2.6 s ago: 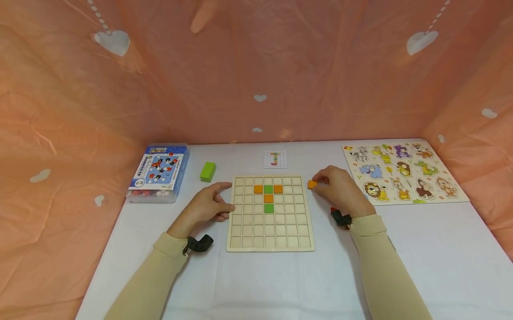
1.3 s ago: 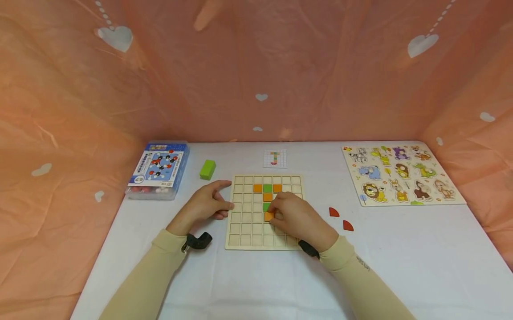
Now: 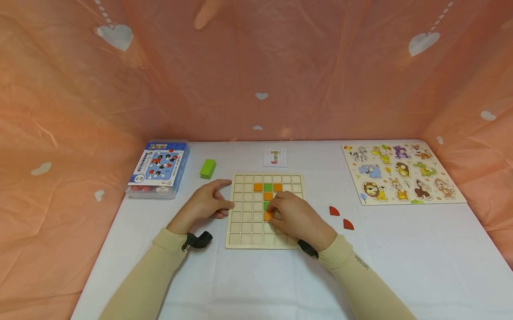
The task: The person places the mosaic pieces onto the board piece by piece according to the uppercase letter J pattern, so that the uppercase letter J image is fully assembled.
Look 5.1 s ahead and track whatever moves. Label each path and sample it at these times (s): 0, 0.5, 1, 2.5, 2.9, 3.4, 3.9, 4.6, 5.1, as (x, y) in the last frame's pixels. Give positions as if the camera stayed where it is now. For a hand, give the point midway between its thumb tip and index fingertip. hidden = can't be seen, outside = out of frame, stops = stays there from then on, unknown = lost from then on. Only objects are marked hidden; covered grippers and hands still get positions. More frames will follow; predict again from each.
red quarter-circle tile: (348, 225) (348, 225) (348, 225) (341, 224) (332, 223) (287, 218) (268, 227) stops
right hand: (267, 218) (267, 219) (284, 210) (336, 225) (328, 225) (284, 221) (266, 231) stops

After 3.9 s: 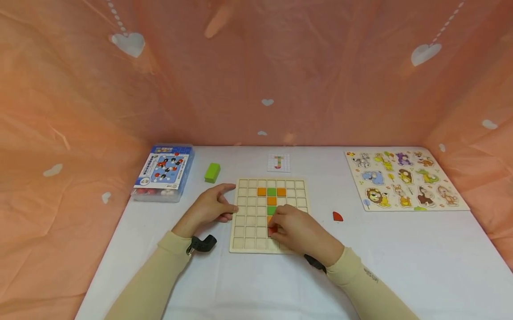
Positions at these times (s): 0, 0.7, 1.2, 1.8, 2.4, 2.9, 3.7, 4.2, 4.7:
red quarter-circle tile: (337, 217) (337, 217) (337, 217) (337, 217) (337, 217) (337, 217) (330, 210) (326, 210) (292, 211)
right hand: (269, 235) (269, 234) (271, 232) (271, 230) (286, 219) (327, 226) (328, 215) (324, 214) (290, 214)

